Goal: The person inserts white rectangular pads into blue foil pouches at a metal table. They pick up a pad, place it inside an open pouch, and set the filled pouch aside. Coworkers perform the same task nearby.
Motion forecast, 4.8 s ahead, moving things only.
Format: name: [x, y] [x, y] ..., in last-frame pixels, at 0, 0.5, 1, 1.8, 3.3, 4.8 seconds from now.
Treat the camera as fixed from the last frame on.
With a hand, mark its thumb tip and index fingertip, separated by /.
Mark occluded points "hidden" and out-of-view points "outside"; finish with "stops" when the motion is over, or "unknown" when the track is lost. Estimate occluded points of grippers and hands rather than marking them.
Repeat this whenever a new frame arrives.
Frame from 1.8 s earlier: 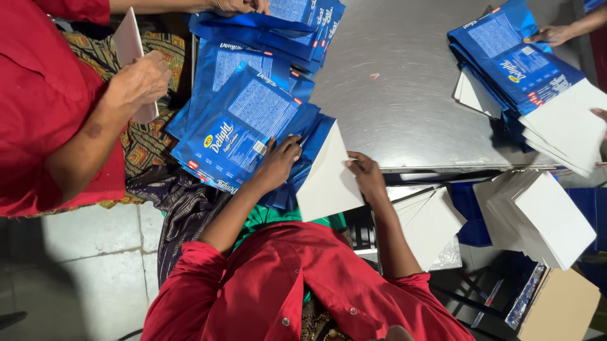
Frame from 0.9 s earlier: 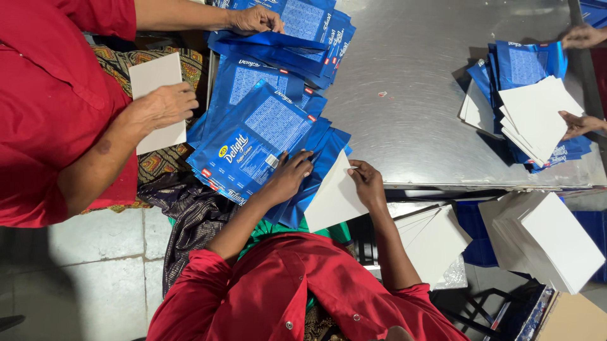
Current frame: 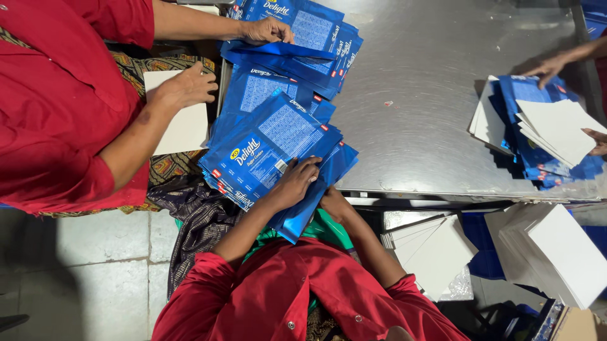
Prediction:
white rectangular pad: [440, 258] [440, 258] [440, 258] [440, 258] [366, 217] [340, 193]
blue foil pouch: [316, 192] [324, 176] hidden hidden hidden hidden
blue foil pouch: hidden hidden [311, 189] [316, 186] [315, 184] [319, 176]
left hand: [310, 179]/[313, 178] [321, 192]/[322, 174] [301, 192]/[321, 177] [296, 181]/[313, 164] [305, 177]/[305, 174] [306, 179]/[309, 175]
right hand: [310, 192]/[311, 180] [305, 183]/[303, 166] [338, 179]/[331, 167] [434, 257]/[467, 271] [381, 207]/[383, 209] [352, 181]/[352, 177]

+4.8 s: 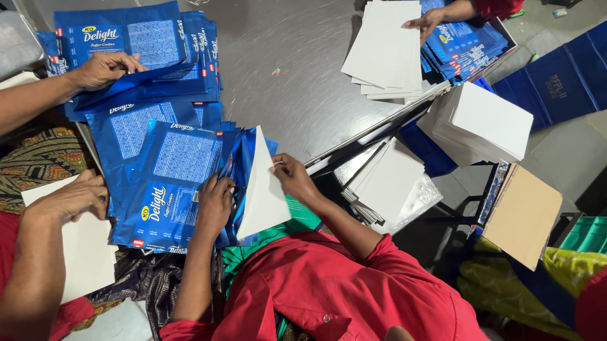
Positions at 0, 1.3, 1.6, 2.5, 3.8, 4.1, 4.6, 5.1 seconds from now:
white rectangular pad: [260, 189] [253, 191] [252, 188] [250, 178] [238, 189] stops
left hand: [231, 189]/[232, 184] [231, 185]/[232, 177] [231, 186]/[231, 177] [228, 184]/[230, 177] [216, 187]/[216, 175] stops
right hand: [271, 168]/[270, 164] [378, 98]/[354, 63] [420, 104]/[393, 58] [238, 202]/[227, 194] [393, 132]/[370, 76] [464, 121]/[463, 52] [335, 113]/[321, 91] [254, 211]/[239, 191]

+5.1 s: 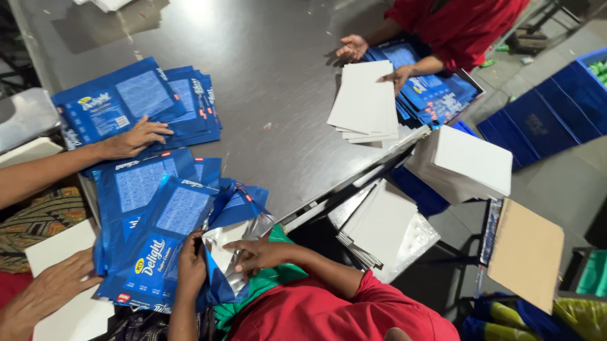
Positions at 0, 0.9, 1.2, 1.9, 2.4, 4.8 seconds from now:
blue foil pouch: [233, 233] [225, 237] [224, 235] [230, 238] [234, 242] [224, 244]
left hand: [205, 242]/[204, 233] [198, 242]/[199, 234] [201, 241]/[202, 232] [203, 242]/[204, 228] [205, 245]/[205, 229] [153, 167]/[168, 158]
right hand: [239, 268]/[226, 247] [253, 207]/[257, 177] [245, 209]/[246, 193] [305, 134]/[357, 102] [280, 163]/[305, 117] [370, 153]/[391, 138]

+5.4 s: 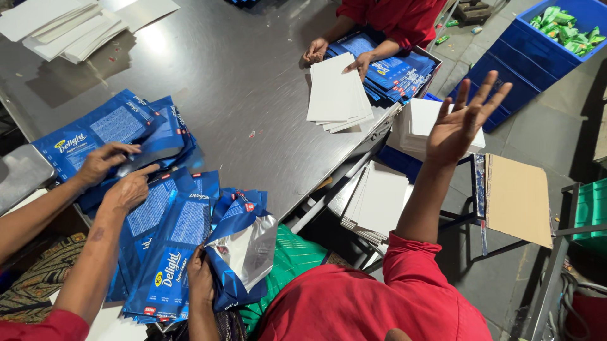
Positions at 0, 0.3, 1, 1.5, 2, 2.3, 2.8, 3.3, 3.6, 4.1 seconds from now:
left hand: [149, 182]/[142, 180] [195, 226]/[198, 217] [213, 252]/[213, 242] [212, 250]/[211, 239] [211, 251]/[210, 241] [208, 254]/[209, 242] [210, 254]/[209, 239] stops
right hand: [479, 108]/[510, 86] [510, 118]/[520, 87] [475, 108]/[465, 83] [466, 114]/[459, 67] [316, 133]/[353, 99] [353, 121]/[426, 97] [304, 146]/[329, 117] [303, 159]/[305, 143] [304, 162]/[313, 136] [407, 127]/[429, 79]

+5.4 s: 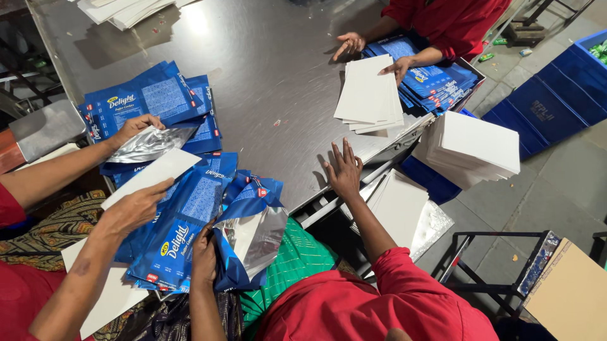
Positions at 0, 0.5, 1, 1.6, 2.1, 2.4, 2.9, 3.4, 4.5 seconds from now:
white rectangular pad: [396, 208] [396, 208] [396, 208] [396, 208] [396, 208] [396, 208] [392, 209] [383, 191] [450, 89]
bunch of blue foil pouches: [185, 225] [184, 227] [185, 223] [187, 225] [184, 232] [184, 230] [185, 229] [187, 226] [202, 232]
blue foil pouch: [249, 231] [249, 231] [248, 228] [250, 229] [245, 236] [245, 236] [249, 231] [252, 225] [267, 207]
left hand: [219, 234]/[218, 220] [218, 234]/[217, 220] [219, 233]/[218, 220] [219, 234]/[218, 221] [216, 240]/[214, 226] [217, 241]/[214, 226] [218, 240]/[218, 223] [226, 232]/[228, 225] [267, 254]/[268, 220]
right hand: [325, 163]/[333, 142] [325, 169]/[345, 137] [326, 156]/[335, 134] [428, 142]/[404, 107] [441, 142]/[424, 114] [390, 164]/[412, 151] [392, 216]/[415, 228] [401, 178]/[407, 176] [476, 127]/[474, 121]

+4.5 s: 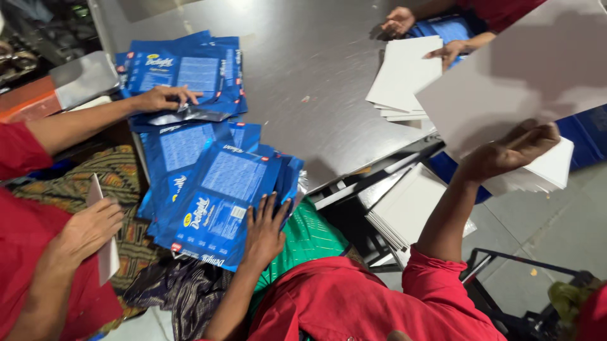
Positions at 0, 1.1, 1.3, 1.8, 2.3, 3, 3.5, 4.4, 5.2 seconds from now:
white rectangular pad: [517, 83] [356, 118] [434, 183] [337, 134] [329, 207] [322, 209] [319, 210] [275, 214] hidden
bunch of blue foil pouches: [220, 201] [209, 194] [207, 192] [207, 190] [211, 186] stops
blue foil pouch: hidden [268, 193] [268, 192] [269, 182] stops
left hand: [281, 232]/[286, 199] [245, 210]/[253, 172] [244, 208]/[253, 169] [252, 195]/[256, 172] [248, 198]/[266, 180] [267, 200]/[270, 189] [265, 195]/[270, 189] [260, 189]/[260, 184] [259, 192]/[260, 186]
right hand: [536, 131]/[534, 123] [416, 130]/[408, 116] [452, 130]/[450, 115] [387, 144]/[394, 136] [361, 189]/[363, 176] [351, 192]/[350, 181] [347, 192]/[348, 181] [285, 185]/[286, 176] [305, 166]/[298, 163]

